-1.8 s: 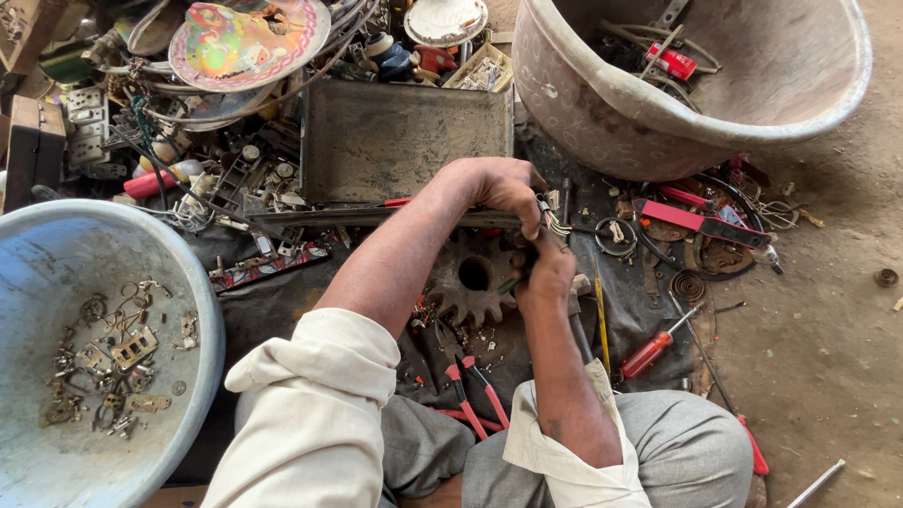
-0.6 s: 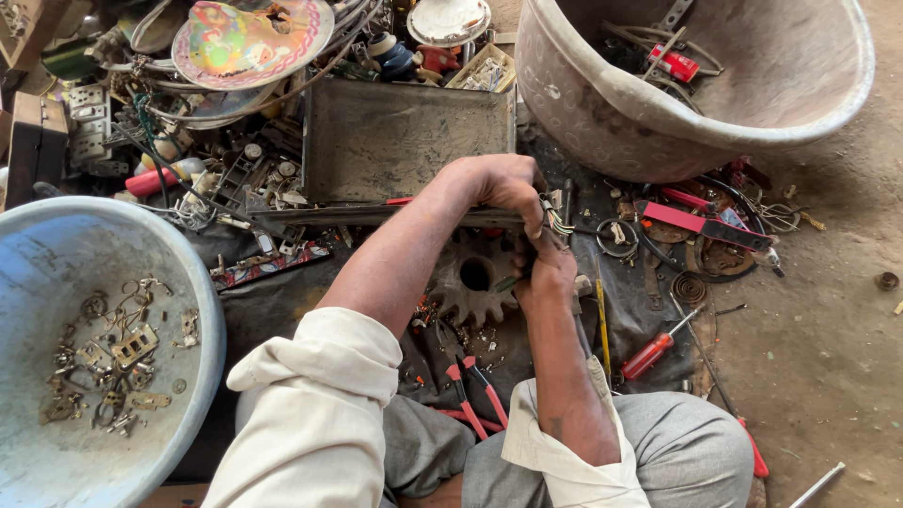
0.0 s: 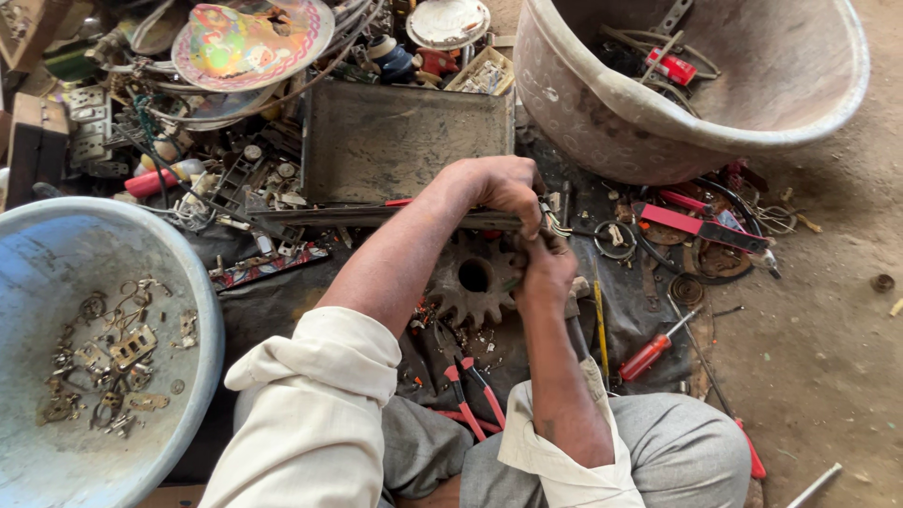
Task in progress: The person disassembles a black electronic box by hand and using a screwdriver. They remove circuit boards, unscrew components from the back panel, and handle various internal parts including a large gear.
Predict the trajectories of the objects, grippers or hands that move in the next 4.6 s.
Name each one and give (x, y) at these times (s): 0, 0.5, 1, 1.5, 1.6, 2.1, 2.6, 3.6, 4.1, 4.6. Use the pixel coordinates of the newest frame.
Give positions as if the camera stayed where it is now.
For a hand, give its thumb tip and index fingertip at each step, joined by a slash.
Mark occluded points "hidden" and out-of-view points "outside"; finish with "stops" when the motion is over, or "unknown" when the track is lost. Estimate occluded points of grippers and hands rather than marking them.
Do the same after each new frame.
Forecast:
dark metal box with hinged lid: (406, 199) (405, 198) (406, 197) (407, 198) (405, 198) (409, 218) (413, 220) stops
green-handled screwdriver: (531, 262) (532, 248) hidden hidden hidden (572, 298) hidden hidden hidden hidden
circuit board with wires: hidden hidden hidden hidden hidden (470, 259) (497, 272) (492, 274) stops
left hand: (525, 236)/(530, 221) (526, 238)/(530, 221) (523, 234)/(531, 221) (523, 234)/(529, 221) (521, 235)/(529, 224) (525, 341)/(529, 274) (483, 305)/(453, 256) (488, 312)/(449, 260) (482, 306)/(467, 272) (490, 306)/(460, 259)
right hand: (529, 229)/(528, 228) (521, 233)/(527, 229) (528, 225)/(524, 235) (527, 229)/(528, 233) (528, 233)/(535, 233) (584, 255)/(588, 246) (530, 293)/(529, 270) (497, 304)/(510, 244) (497, 303)/(513, 242) (517, 287)/(517, 299)

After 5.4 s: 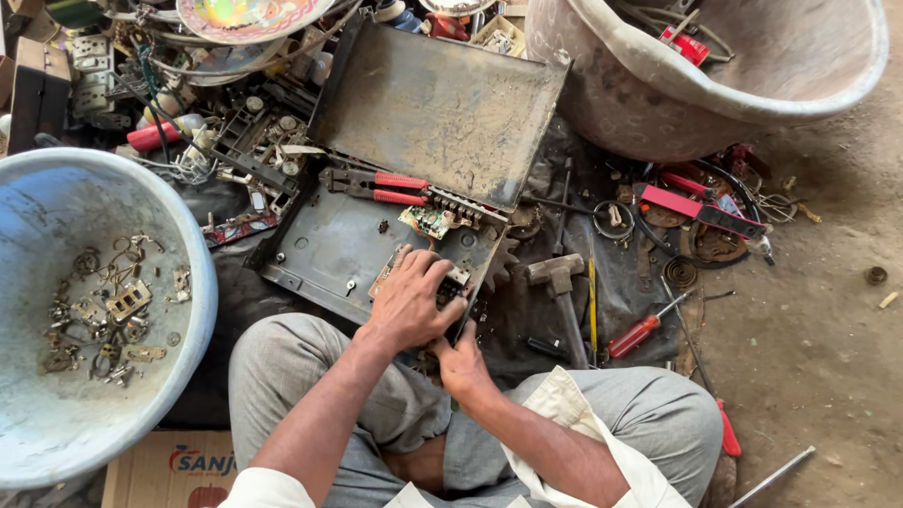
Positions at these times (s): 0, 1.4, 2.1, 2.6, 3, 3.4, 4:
dark metal box with hinged lid: (406, 198) (323, 182) (345, 192) stops
green-handled screwdriver: hidden (461, 308) (425, 366) (406, 208) (400, 204) stops
left hand: (457, 299)/(447, 265) (307, 171)/(319, 156) (331, 169)/(340, 164) (331, 168)/(349, 144) (325, 171)/(335, 159) stops
right hand: (433, 333)/(450, 321) (449, 311)/(440, 283) (403, 343)/(395, 357) (412, 212)/(391, 201) (406, 207)/(390, 199) stops

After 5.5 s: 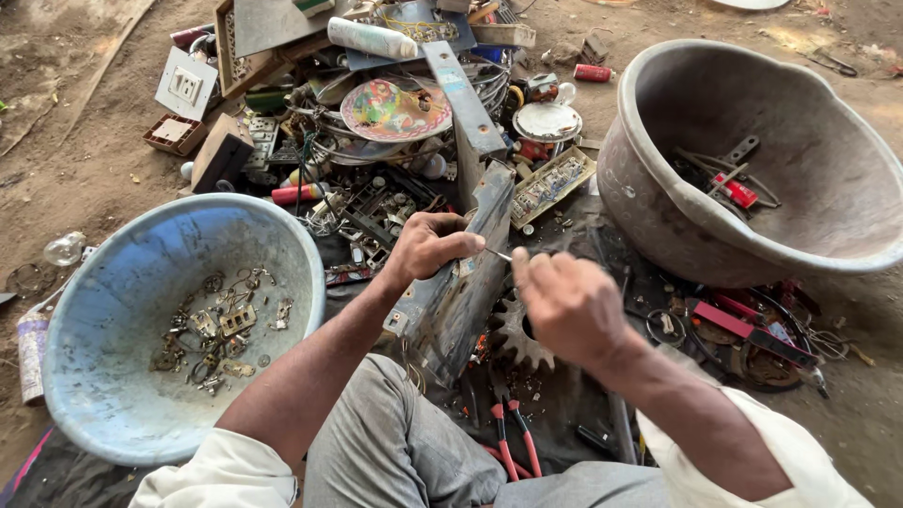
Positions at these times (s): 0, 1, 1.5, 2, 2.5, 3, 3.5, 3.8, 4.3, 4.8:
green-handled screwdriver: (518, 262) (535, 264) (529, 255) (530, 254) (557, 276) (520, 291) (531, 278) (531, 278) (528, 277) (529, 259)
right hand: (532, 274)/(522, 250) (535, 268)/(535, 263) (532, 266)/(540, 264) (538, 261)/(537, 263) (535, 244)/(534, 267) (525, 291)/(516, 290) (540, 280)/(526, 274) (540, 278)/(523, 273) (535, 278)/(522, 272) (541, 269)/(532, 261)

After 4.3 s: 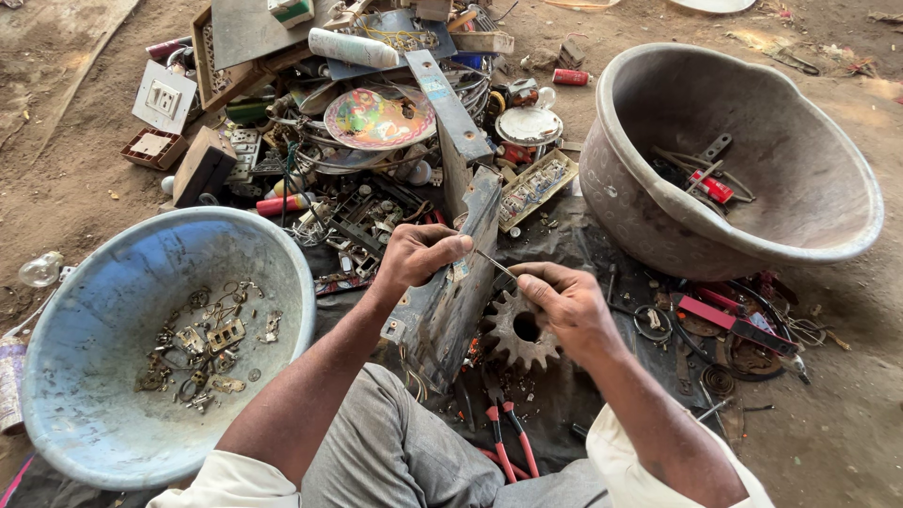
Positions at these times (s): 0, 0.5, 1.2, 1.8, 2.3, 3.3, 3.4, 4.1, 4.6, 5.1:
green-handled screwdriver: (515, 279) (516, 261) (514, 265) (516, 263) (521, 255) (527, 252) (526, 254) hidden hidden hidden
right hand: (522, 279)/(509, 275) (528, 270)/(518, 263) (517, 271)/(519, 264) (519, 265)/(521, 254) (520, 259)/(523, 250) (535, 258)/(537, 244) (534, 252)/(538, 252) (493, 246)/(488, 256) stops

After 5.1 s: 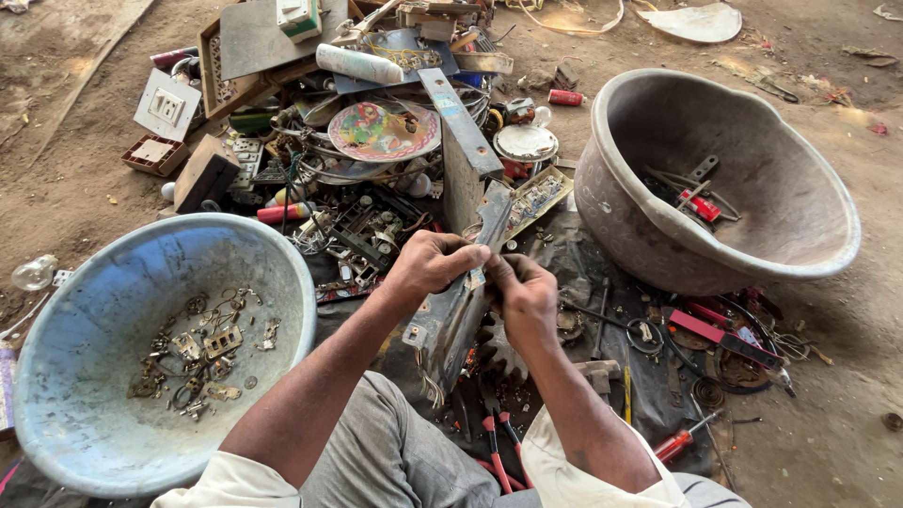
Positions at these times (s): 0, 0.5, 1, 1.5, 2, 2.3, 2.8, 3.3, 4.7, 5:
dark metal box with hinged lid: (471, 279) (473, 280) (472, 279) (475, 273) (473, 273) (471, 273) (475, 274) (474, 273) (483, 271) (488, 269)
left hand: (479, 252)/(480, 258) (482, 250)/(479, 258) (485, 249)/(482, 256) (478, 245)/(487, 255) (478, 247)/(484, 256) (475, 246)/(483, 254) (471, 253)/(480, 256) (471, 253)/(479, 257) (470, 297)/(488, 265) (476, 279)/(482, 259)
right hand: (495, 259)/(487, 263) (498, 264)/(493, 257) (491, 268)/(493, 263) (501, 264)/(495, 267) (497, 266)/(490, 266) (499, 269)/(494, 264) (504, 263)/(497, 262) (500, 260)/(491, 265) (511, 311)/(508, 288) (484, 331)/(475, 310)

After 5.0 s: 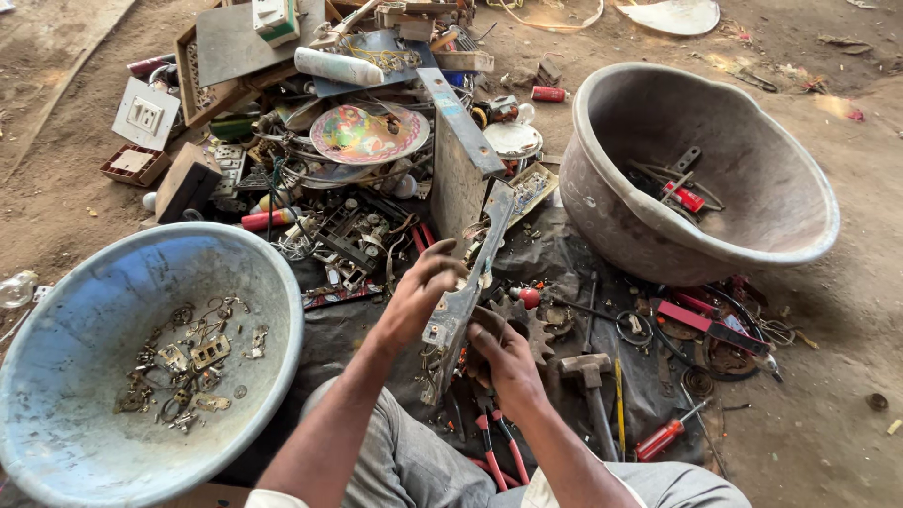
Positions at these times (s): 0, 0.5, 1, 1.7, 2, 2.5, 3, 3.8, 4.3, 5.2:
dark metal box with hinged lid: (474, 268) (456, 271) (422, 277) (406, 284) (407, 284) (415, 282) (426, 281) (436, 283) (438, 282) (446, 280)
green-handled screwdriver: (499, 332) (514, 327) (478, 312) (458, 318) (459, 310) (466, 300) (474, 297) (489, 296) (495, 297) (501, 298)
left hand: (463, 278)/(468, 257) (445, 280)/(464, 264) (419, 300)/(433, 272) (399, 299)/(413, 277) (397, 302)/(415, 276) (420, 296)/(430, 281) (421, 299)/(435, 277) (428, 301)/(444, 273) (429, 301)/(445, 274) (438, 301)/(452, 273)
right hand: (472, 330)/(463, 309) (497, 338)/(486, 325) (480, 322)/(469, 303) (459, 323)/(447, 312) (456, 321)/(449, 300) (484, 321)/(462, 290) (483, 310)/(482, 300) (491, 294)/(492, 267) (500, 297)/(504, 290) (498, 307)/(509, 295)

